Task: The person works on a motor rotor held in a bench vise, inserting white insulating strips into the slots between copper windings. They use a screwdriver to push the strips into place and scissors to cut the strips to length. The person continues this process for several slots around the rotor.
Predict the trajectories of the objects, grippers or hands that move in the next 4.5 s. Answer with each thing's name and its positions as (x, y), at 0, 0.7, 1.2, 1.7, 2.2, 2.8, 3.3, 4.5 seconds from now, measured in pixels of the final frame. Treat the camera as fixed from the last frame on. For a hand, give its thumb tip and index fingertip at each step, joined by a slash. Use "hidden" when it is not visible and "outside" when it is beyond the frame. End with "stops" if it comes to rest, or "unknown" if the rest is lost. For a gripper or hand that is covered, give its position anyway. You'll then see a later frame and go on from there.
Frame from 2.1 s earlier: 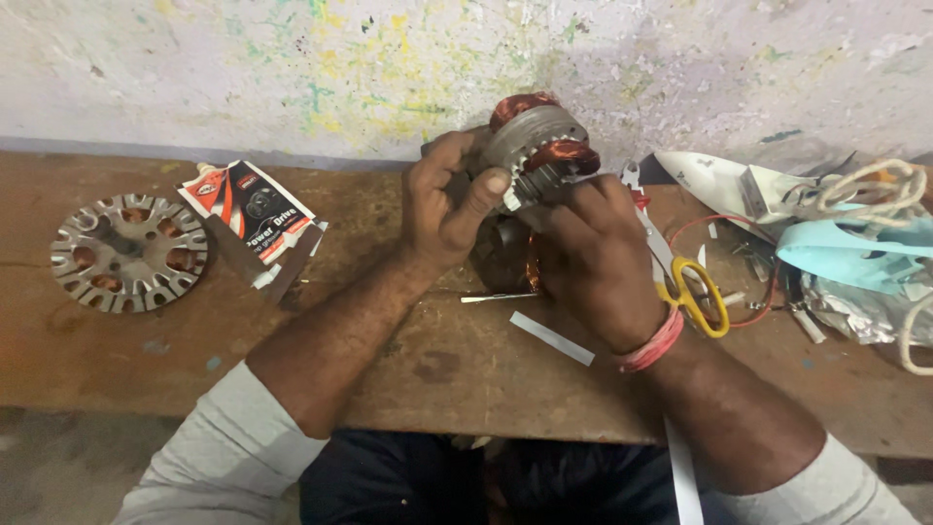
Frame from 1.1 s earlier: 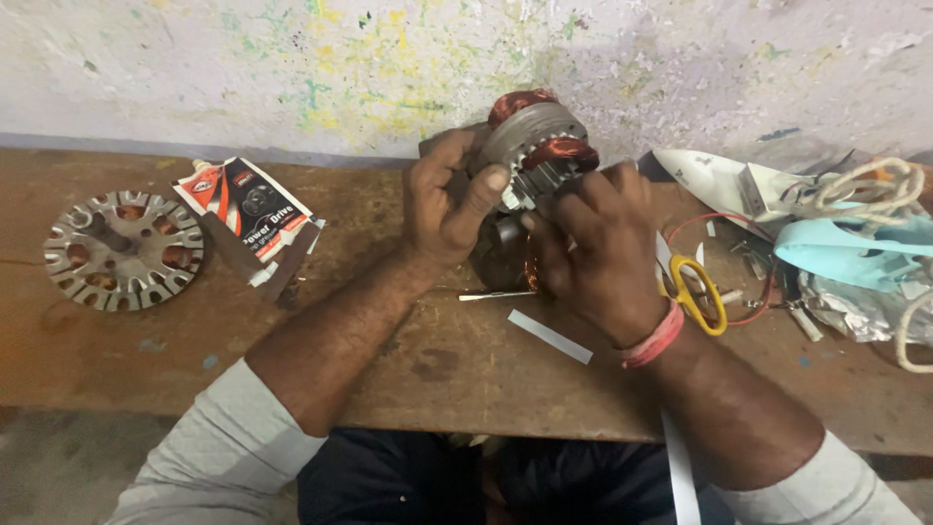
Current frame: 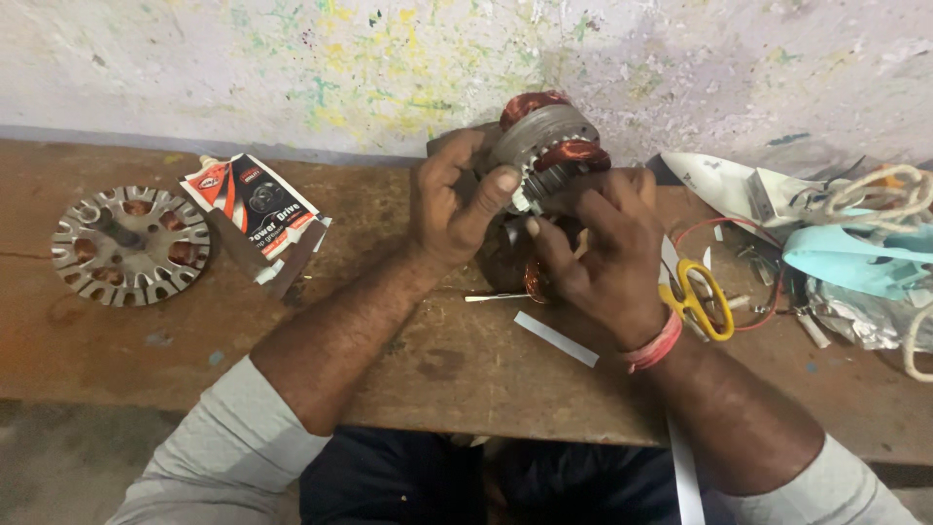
left hand: (509, 173)/(513, 143) (508, 174)/(509, 139) (507, 178)/(509, 154) (508, 181)/(510, 155) (508, 180)/(503, 139) (507, 183)/(497, 122) (508, 178)/(502, 129) (513, 198)/(511, 166)
right hand: (539, 222)/(551, 208) (543, 215)/(550, 204) (549, 225)/(557, 208) (549, 240)/(545, 210) (544, 238)/(538, 208) (554, 231)/(543, 207) (555, 242)/(539, 210) (550, 243)/(537, 216)

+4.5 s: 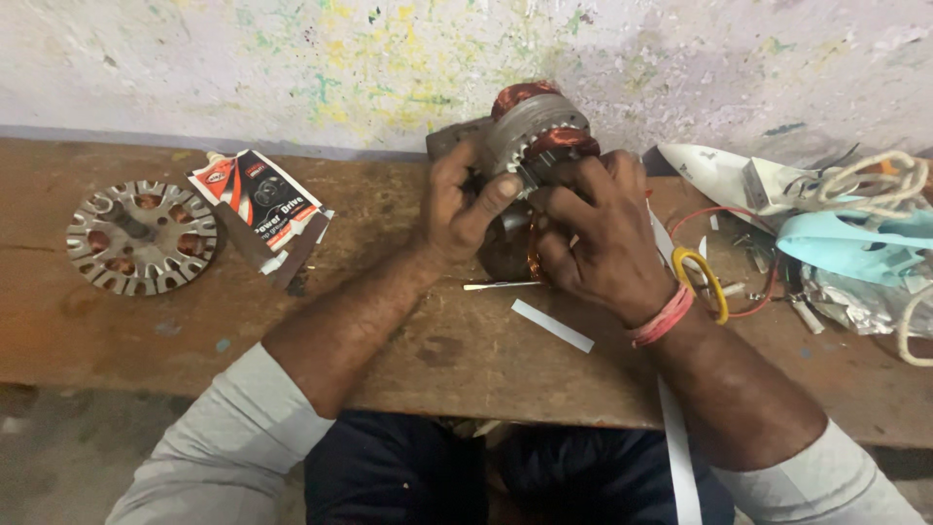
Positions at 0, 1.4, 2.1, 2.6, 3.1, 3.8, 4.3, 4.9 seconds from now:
loose copper wire coil: (535, 254) (576, 246) (573, 244) (586, 253) (565, 231) (565, 220) (578, 232) (564, 234)
left hand: (510, 184)/(509, 153) (563, 205)/(499, 113) (562, 194)/(496, 115) (549, 204)/(507, 133) (451, 175)/(459, 183) (488, 203)/(490, 214) (554, 302)/(566, 252) (594, 308)/(601, 249)
right hand: (547, 227)/(534, 201) (629, 180)/(635, 147) (590, 205)/(585, 187) (678, 180)/(657, 153) (529, 299)/(548, 265) (553, 272)/(567, 263) (564, 283)/(568, 272) (582, 301)/(582, 283)

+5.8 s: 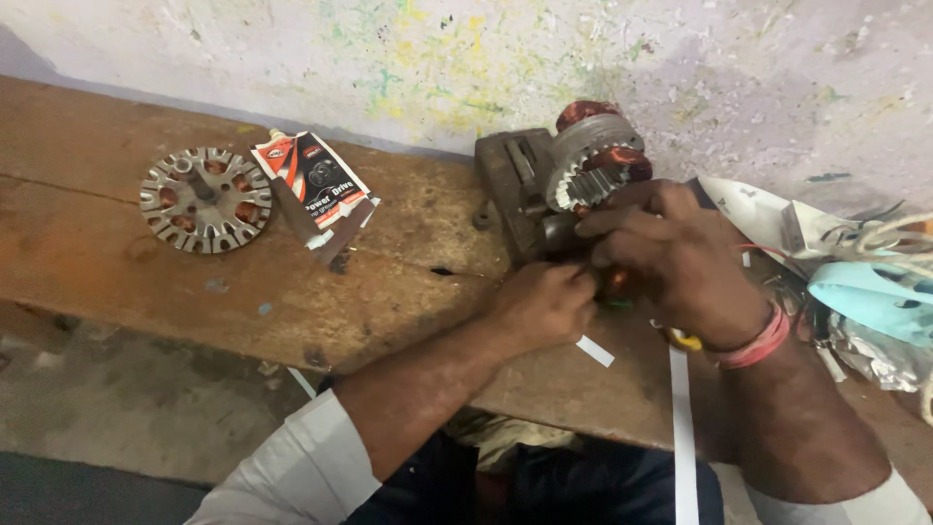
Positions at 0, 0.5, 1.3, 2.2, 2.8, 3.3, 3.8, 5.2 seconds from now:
loose copper wire coil: (605, 257) (619, 236) (622, 225) (611, 217) (596, 200) (596, 195) (616, 202) (615, 193)
left hand: (590, 302)/(596, 287) (586, 254)/(596, 233) (621, 239)/(616, 183) (609, 230)/(621, 180) (626, 187)/(621, 184) (629, 174)/(622, 175) (588, 247)/(585, 202) (609, 198)/(601, 182)
right hand: (612, 272)/(604, 260) (634, 244)/(638, 231) (618, 214)/(635, 212) (632, 222)/(642, 201) (614, 237)/(625, 199) (614, 245)/(627, 222) (634, 214)/(644, 202) (629, 215)/(639, 206)

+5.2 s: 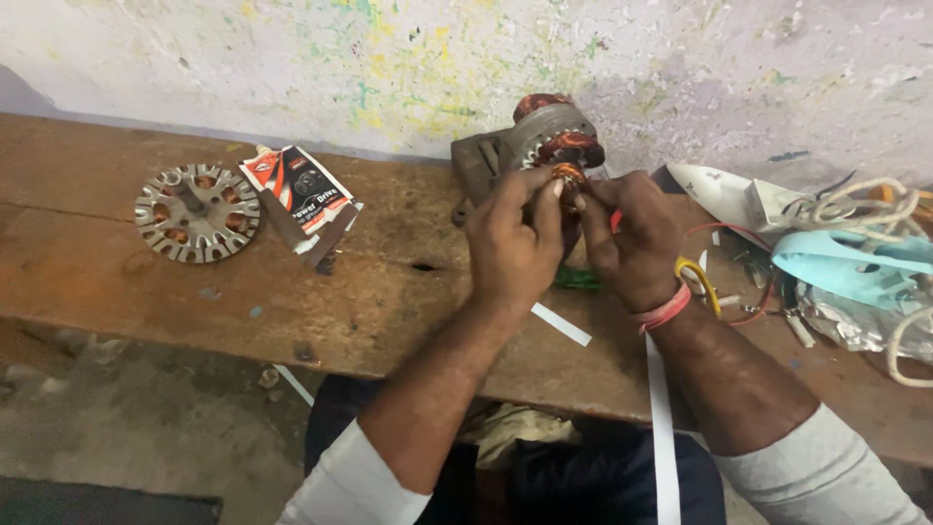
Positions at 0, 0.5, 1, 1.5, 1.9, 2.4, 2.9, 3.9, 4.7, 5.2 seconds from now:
loose copper wire coil: (567, 176) (562, 183) (563, 182) (565, 181) (564, 178) (562, 174) (561, 171) (549, 185) stops
left hand: (558, 180)/(549, 165) (563, 186)/(554, 157) (574, 192)/(595, 146) (566, 189)/(562, 166) (571, 187)/(564, 185) (568, 171)/(564, 158) (499, 137)/(513, 121) (557, 148)/(579, 142) (553, 163)/(571, 149) (555, 151)/(571, 137)
right hand: (583, 197)/(589, 187) (580, 202)/(582, 163) (582, 204)/(584, 181) (579, 200)/(581, 171) (579, 198)/(577, 176) (581, 197)/(588, 194) (580, 177)/(586, 181) (569, 179)/(577, 175) (546, 199)/(547, 187) (546, 200)/(547, 179)

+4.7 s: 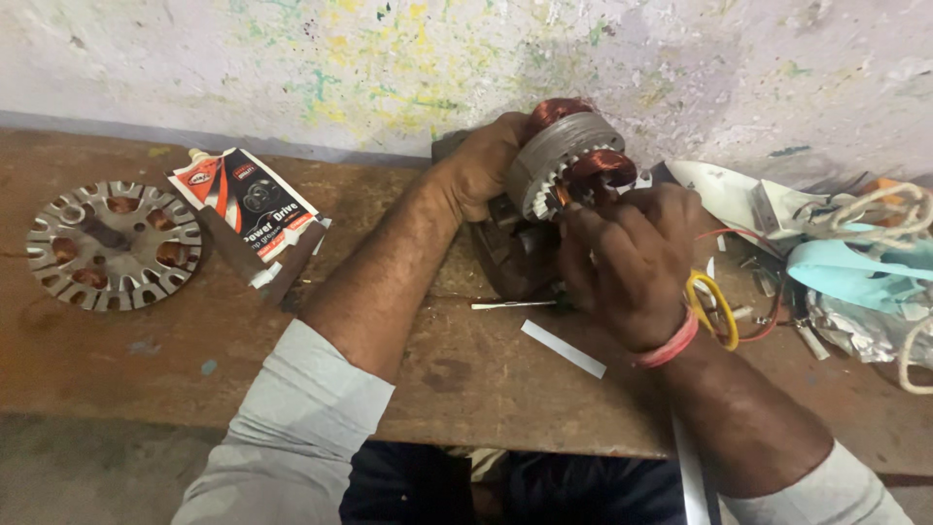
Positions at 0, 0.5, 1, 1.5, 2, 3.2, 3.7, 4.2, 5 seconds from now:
loose copper wire coil: (569, 197) (566, 200) (570, 203) (585, 207) (572, 211) (571, 205) (565, 209) (580, 206) (583, 210)
left hand: (563, 173)/(582, 155) (564, 157)/(581, 141) (560, 133)/(585, 121) (561, 162)/(584, 127) (560, 174)/(581, 152) (543, 173)/(565, 133) (546, 177)/(571, 149) (543, 159)/(562, 135) (543, 173)/(566, 152)
right hand: (568, 227)/(572, 216) (567, 227)/(571, 206) (567, 211)/(563, 205) (623, 212)/(642, 203) (602, 215)/(603, 200) (599, 216)/(611, 210) (603, 179)/(622, 152) (593, 253)/(623, 149) (596, 241)/(596, 189)

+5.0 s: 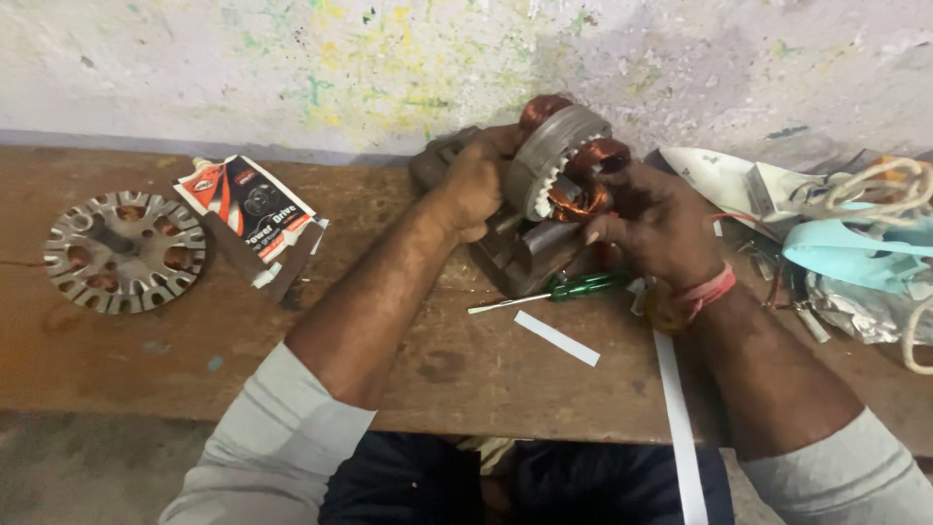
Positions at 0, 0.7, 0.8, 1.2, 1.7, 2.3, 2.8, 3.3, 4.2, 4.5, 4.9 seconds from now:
left hand: (535, 165)/(558, 143) (532, 164)/(548, 135) (530, 166)/(545, 132) (543, 175)/(566, 145) (535, 180)/(550, 150) (526, 176)/(546, 152) (530, 176)/(563, 160) (524, 185)/(566, 164) (513, 170)/(548, 134) (521, 153)/(546, 133) (526, 146)/(548, 128)
right hand: (588, 229)/(586, 177) (657, 193)/(671, 163) (617, 218)/(619, 188) (584, 218)/(605, 203) (583, 215)/(601, 185) (607, 209)/(601, 195) (610, 204)/(606, 175) (605, 197)/(602, 194) (610, 195)/(604, 186) (607, 198)/(602, 185) (598, 210)/(596, 179)

